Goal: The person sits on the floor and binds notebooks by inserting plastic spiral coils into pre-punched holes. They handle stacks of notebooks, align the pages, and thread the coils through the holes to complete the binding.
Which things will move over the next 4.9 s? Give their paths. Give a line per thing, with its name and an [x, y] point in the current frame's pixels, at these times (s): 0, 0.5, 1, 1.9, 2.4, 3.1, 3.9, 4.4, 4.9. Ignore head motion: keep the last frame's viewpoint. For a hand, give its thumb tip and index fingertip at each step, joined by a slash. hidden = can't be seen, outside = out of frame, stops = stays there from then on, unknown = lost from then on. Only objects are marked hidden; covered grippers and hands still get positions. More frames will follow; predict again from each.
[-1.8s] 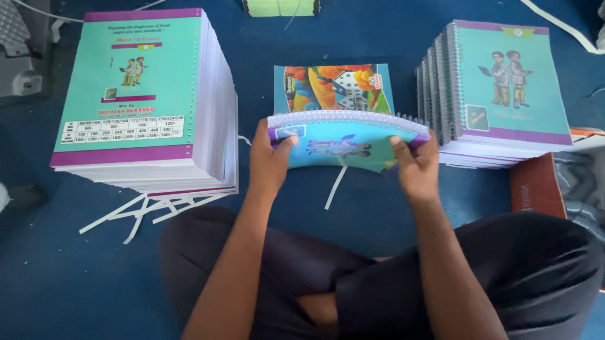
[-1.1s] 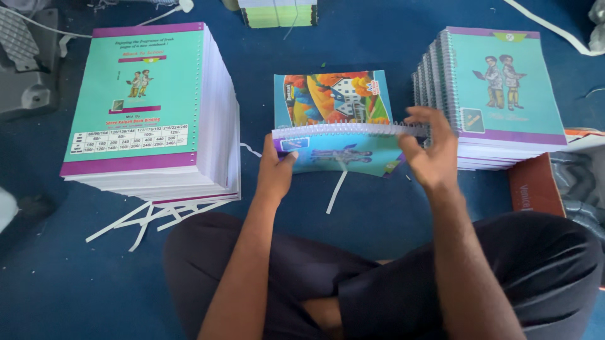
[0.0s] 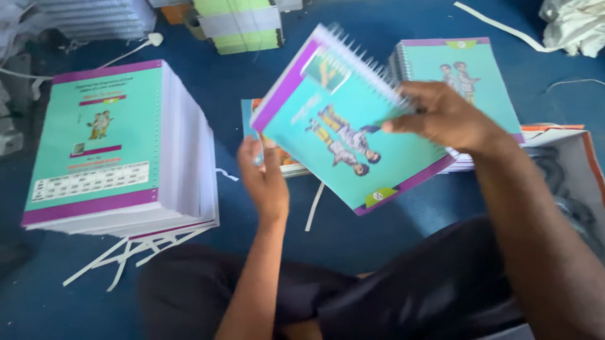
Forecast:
teal spiral-bound notebook: [352, 123] [477, 70] [473, 76] [466, 84] [465, 84] [467, 89] stops
left hand: [269, 143]/[252, 132] [434, 79]/[430, 71] [438, 76]/[437, 75] [437, 82]/[430, 90] [454, 94]/[423, 78] [439, 102]/[437, 88] [334, 146]/[331, 136] [273, 141]/[269, 132] [184, 140]/[136, 111]
right hand: [388, 130]/[381, 109] [537, 67]/[526, 58] [520, 75]/[519, 75] [506, 87]/[521, 82] [505, 90]/[520, 77] [502, 85]/[539, 56] [341, 147]/[344, 131] [331, 161]/[330, 147] [327, 162]/[324, 146]

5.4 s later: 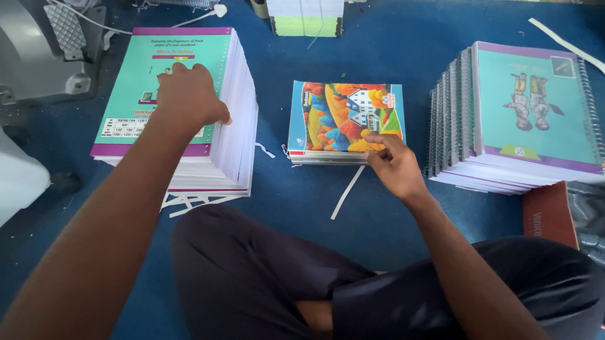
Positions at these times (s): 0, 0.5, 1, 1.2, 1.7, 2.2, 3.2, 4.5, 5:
teal unbound punched notebook: [166, 89] [170, 89] [167, 88] [164, 87] [159, 90] [172, 88] [385, 88] [334, 124] [350, 113]
left hand: [228, 123]/[198, 84] [217, 113]/[196, 92] [216, 105]/[191, 85] [215, 106]/[192, 92] [224, 106]/[194, 98] [230, 105]/[201, 104] [267, 83]/[334, 101] [290, 132]/[293, 118] [299, 121]/[301, 106]
right hand: [367, 155]/[367, 138] [366, 156]/[366, 138] [311, 140]/[307, 125] [276, 108]/[270, 99] [209, 66]/[216, 86] [225, 83]/[227, 89] [397, 74]/[392, 57] [393, 104]/[393, 98] [408, 112]/[404, 107]

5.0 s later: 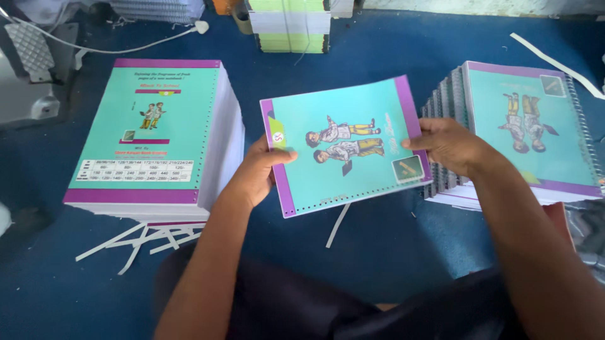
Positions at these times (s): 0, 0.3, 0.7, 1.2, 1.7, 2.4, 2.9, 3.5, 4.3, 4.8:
teal unbound punched notebook: [345, 144] [355, 117] [353, 123] [356, 135] [356, 131] stops
left hand: [292, 154]/[293, 137] [299, 133]/[297, 111] [296, 138]/[288, 115] [297, 141]/[287, 117] [301, 138]/[294, 129] [298, 137]/[275, 109] [366, 116]/[365, 72] [361, 120]/[355, 102] [361, 118]/[354, 102] [362, 121]/[381, 89]
right hand: [403, 141]/[398, 133] [406, 128]/[414, 102] [411, 143]/[416, 110] [419, 137]/[416, 124] [406, 134]/[412, 117] [407, 136]/[411, 118] [404, 135]/[408, 118] [438, 120]/[443, 110] [435, 125]/[445, 117] [432, 127]/[435, 113]

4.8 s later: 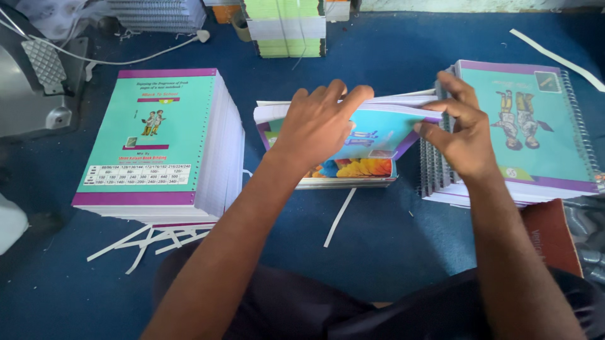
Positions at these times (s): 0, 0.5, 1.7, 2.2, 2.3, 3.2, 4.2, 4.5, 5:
left hand: [350, 124]/[366, 92] [356, 126]/[386, 96] [362, 120]/[399, 94] [294, 131]/[288, 102] [279, 134]/[266, 112] [283, 135]/[274, 121] [287, 139]/[279, 128] [288, 140]/[279, 126] [291, 139]/[274, 122]
right hand: [421, 127]/[423, 113] [416, 122]/[413, 111] [414, 120]/[436, 91] [408, 116]/[411, 104] [410, 116]/[414, 104] [393, 120]/[402, 103] [411, 109]/[420, 66] [345, 126]/[338, 72] [341, 130]/[345, 118]

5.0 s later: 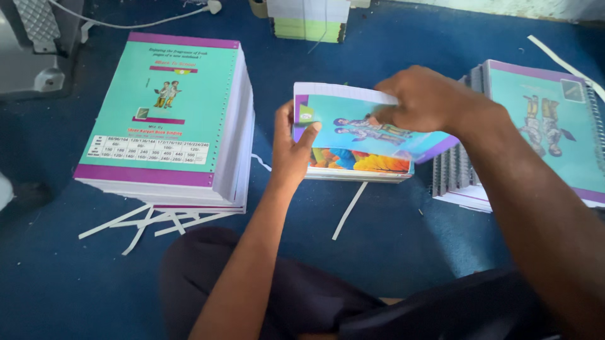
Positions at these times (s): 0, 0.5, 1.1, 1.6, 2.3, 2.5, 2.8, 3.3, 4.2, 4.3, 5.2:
teal unbound punched notebook: [371, 125] [391, 99] [404, 101] [399, 105] [399, 101] [394, 101] [387, 97] [376, 114] [357, 138] [358, 139] [353, 143]
left hand: [318, 124]/[300, 104] [342, 130]/[346, 116] [339, 121]/[337, 104] [341, 126]/[330, 99] [336, 122]/[328, 104] [336, 121]/[327, 102] [336, 123]/[327, 101] [346, 148]/[328, 125] [361, 169]/[354, 162] [361, 170]/[353, 163] [363, 175]/[357, 173]
right hand: [375, 119]/[378, 107] [432, 99]/[424, 87] [419, 121]/[420, 110] [412, 124]/[428, 97] [408, 123]/[422, 103] [406, 124]/[419, 102] [409, 120]/[415, 101] [407, 120]/[405, 99] [363, 118]/[353, 91] [361, 119]/[351, 92] [357, 121]/[359, 119]

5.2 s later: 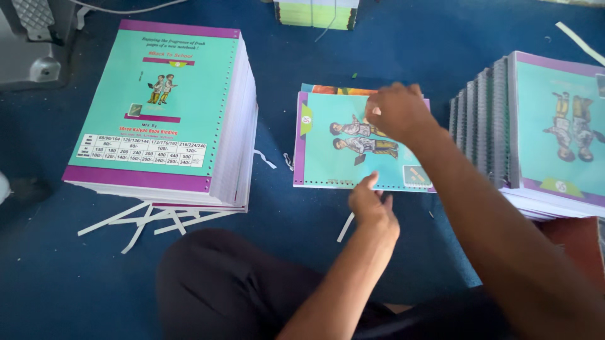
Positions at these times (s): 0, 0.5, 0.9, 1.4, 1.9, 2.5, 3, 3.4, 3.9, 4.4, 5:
clear gray plastic spiral coil: hidden hidden hidden hidden hidden outside outside outside outside outside [423, 205]
left hand: [375, 176]/[368, 173] [337, 201]/[328, 204] [364, 205]/[352, 210] [379, 214]/[369, 217] [394, 221]/[386, 225] [410, 209]/[404, 206] [397, 194]/[403, 177] [391, 190]/[402, 177] [390, 189]/[400, 177] [389, 190]/[400, 178] [396, 180]/[407, 171]
right hand: [371, 117]/[373, 116] [376, 119]/[375, 117] [428, 146]/[425, 133] outside outside [594, 238]/outside outside outside outside outside [460, 214]/[447, 180]

